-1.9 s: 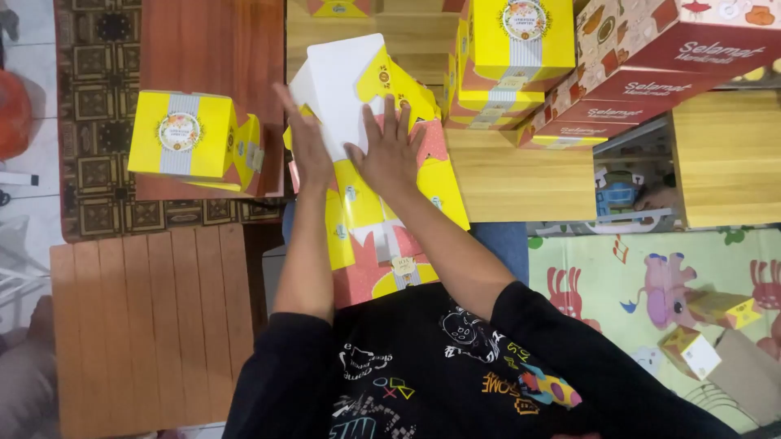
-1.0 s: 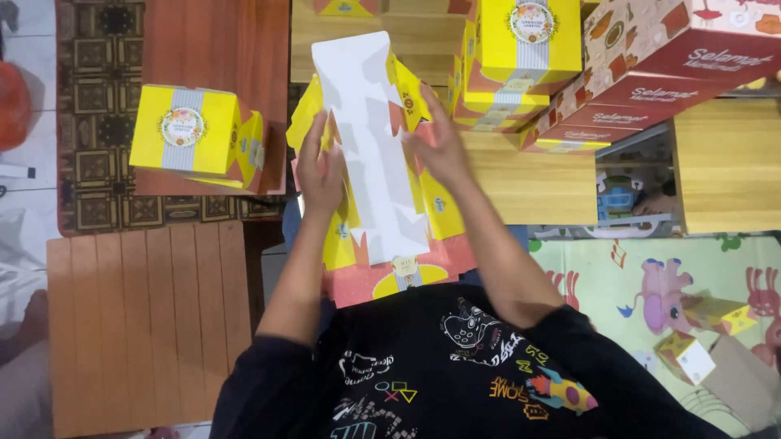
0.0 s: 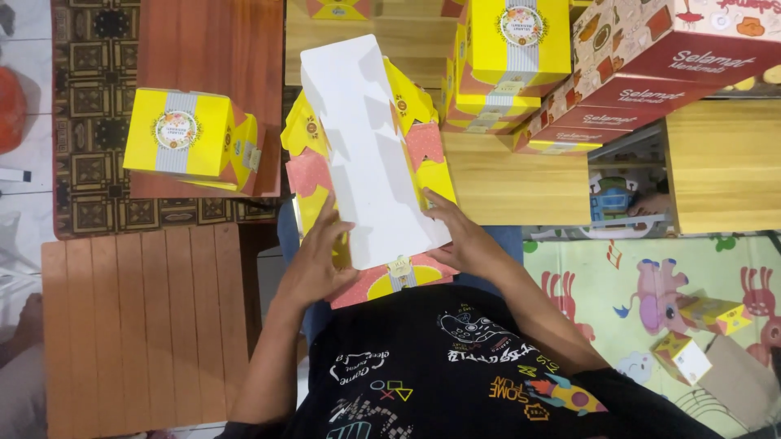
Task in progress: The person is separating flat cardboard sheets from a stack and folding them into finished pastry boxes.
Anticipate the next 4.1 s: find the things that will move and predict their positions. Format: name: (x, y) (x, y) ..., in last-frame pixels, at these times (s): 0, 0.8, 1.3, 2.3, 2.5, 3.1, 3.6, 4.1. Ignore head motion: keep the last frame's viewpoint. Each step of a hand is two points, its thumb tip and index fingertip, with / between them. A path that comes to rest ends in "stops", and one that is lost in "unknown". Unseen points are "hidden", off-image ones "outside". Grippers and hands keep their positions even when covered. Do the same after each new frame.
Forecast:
left hand: (353, 264)/(352, 227) (375, 274)/(356, 234) (349, 223)/(332, 207) (396, 190)/(381, 158) (400, 196)/(398, 170) (410, 209)/(405, 178) (404, 212)/(406, 184) (404, 223)/(403, 195)
right hand: (427, 254)/(424, 214) (434, 249)/(437, 200) (433, 232)/(441, 173) (421, 236)/(422, 202) (420, 240)/(417, 207) (414, 236)/(419, 212) (422, 236)/(413, 213) (416, 233)/(414, 220)

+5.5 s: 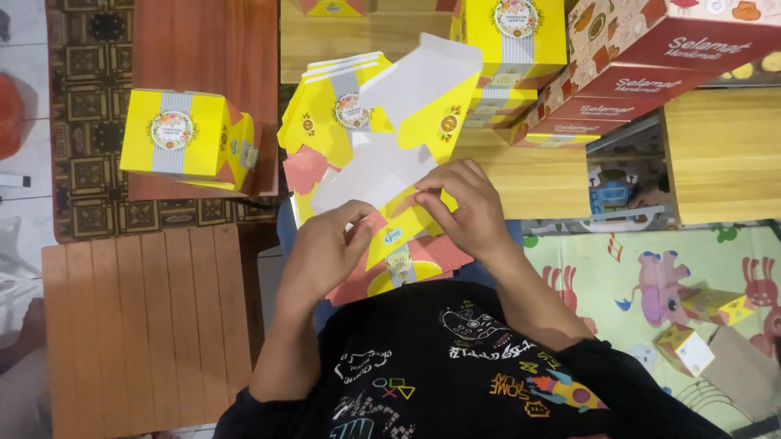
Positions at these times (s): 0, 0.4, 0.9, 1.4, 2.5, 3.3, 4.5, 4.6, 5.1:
yellow and pink cardboard pastry box: (397, 159) (393, 167) (389, 151) (402, 145) (401, 166) (419, 183) (381, 185) stops
left hand: (363, 227)/(374, 219) (372, 224)/(380, 217) (385, 219)/(391, 206) (392, 233)/(387, 193) (339, 210)/(351, 186) (372, 266)/(386, 274) (369, 191)/(352, 180) (369, 192)/(353, 181) (368, 195)/(359, 191)
right hand: (418, 192)/(417, 189) (413, 202)/(408, 201) (411, 204)/(403, 200) (414, 202)/(410, 204) (412, 217)/(404, 205) (421, 210)/(416, 191) (417, 216)/(429, 194) stops

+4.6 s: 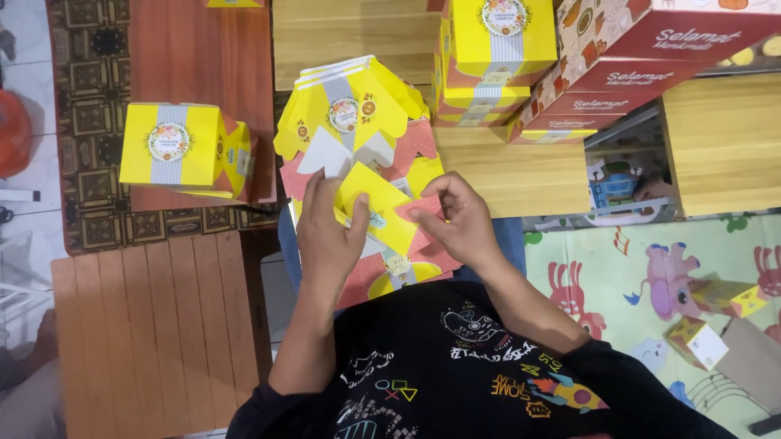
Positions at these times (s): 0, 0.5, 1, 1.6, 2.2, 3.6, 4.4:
yellow and pink cardboard pastry box: (372, 189) (370, 192) (370, 192) (376, 196) (353, 195) (366, 182) (376, 201)
left hand: (360, 196)/(345, 186) (359, 199)/(350, 195) (364, 200)/(355, 197) (369, 207)/(363, 203) (352, 245)/(334, 214) (332, 202)/(336, 193) (368, 223)/(372, 212)
right hand: (410, 215)/(423, 195) (406, 215)/(420, 196) (421, 199)/(411, 189) (408, 207)/(412, 172) (407, 201)/(404, 204) (400, 240)/(411, 220) (412, 230)/(398, 216)

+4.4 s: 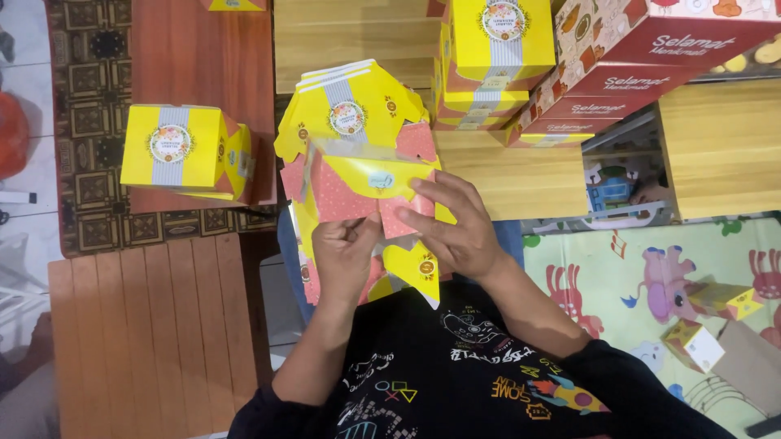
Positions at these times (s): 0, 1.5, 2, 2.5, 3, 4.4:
yellow and pink cardboard pastry box: (376, 201) (387, 224) (384, 223) (385, 220) (380, 189) (370, 185)
left hand: (368, 224)/(372, 213) (329, 257)/(315, 185) (362, 273)/(352, 216) (364, 273)/(345, 215) (351, 214)/(299, 171) (324, 198)/(325, 189)
right hand: (412, 230)/(398, 216) (427, 190)/(432, 175) (423, 199)/(422, 184) (433, 234)/(459, 184) (413, 214)/(436, 156) (411, 206)/(417, 157)

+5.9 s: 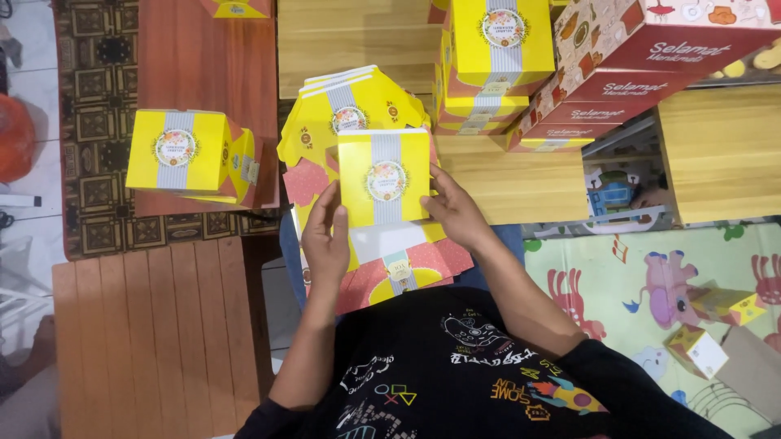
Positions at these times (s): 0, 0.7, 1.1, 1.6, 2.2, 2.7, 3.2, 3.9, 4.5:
yellow and pink cardboard pastry box: (384, 180) (399, 186) (406, 196) (407, 197) (415, 195) (410, 197) (401, 208) (400, 208) (390, 210)
left hand: (341, 208)/(334, 184) (401, 234)/(378, 201) (422, 241)/(403, 215) (397, 219)/(364, 181) (409, 224)/(374, 189) (402, 223)/(369, 187) (379, 204)/(384, 170) (387, 178)/(384, 197) (302, 192)/(335, 174)
right hand: (427, 200)/(426, 164) (448, 195)/(458, 152) (418, 221)/(453, 154) (416, 216)/(432, 164) (443, 198)/(438, 164) (446, 197)/(447, 162) (432, 207)/(422, 183) (425, 215)/(421, 188) (403, 238)/(392, 223)

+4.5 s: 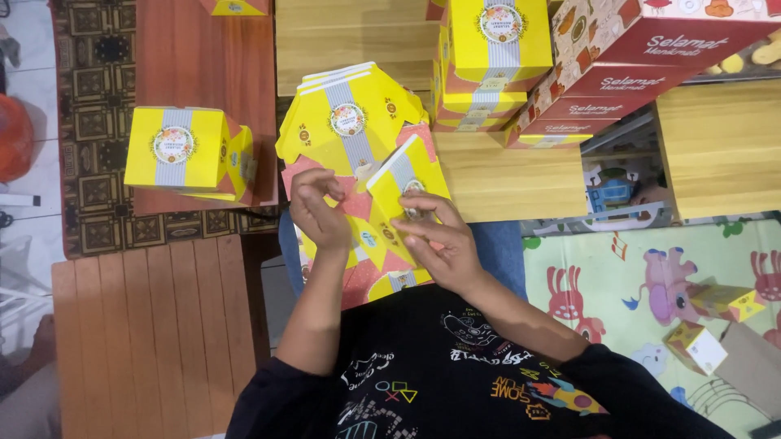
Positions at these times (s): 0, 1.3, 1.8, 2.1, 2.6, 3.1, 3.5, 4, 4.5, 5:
yellow and pink cardboard pastry box: (388, 207) (386, 215) (393, 210) (396, 210) (395, 211) (391, 211) (391, 212) (395, 209) (399, 219) (380, 216)
left hand: (300, 189)/(333, 172) (332, 220)/(353, 197) (360, 211)/(362, 188) (370, 215)/(368, 189) (375, 220)/(351, 175) (375, 220)/(317, 161) (381, 222)/(318, 161) (373, 218)/(373, 201) (369, 233)/(372, 225) (354, 236)/(323, 205)
right hand: (401, 236)/(390, 221) (443, 200)/(432, 187) (431, 189)/(441, 187) (432, 190)/(443, 170) (420, 194)/(415, 172) (412, 199)/(406, 178) (396, 195)/(394, 193) (437, 199)/(437, 181) (442, 215)/(436, 174) (430, 194)/(432, 160)

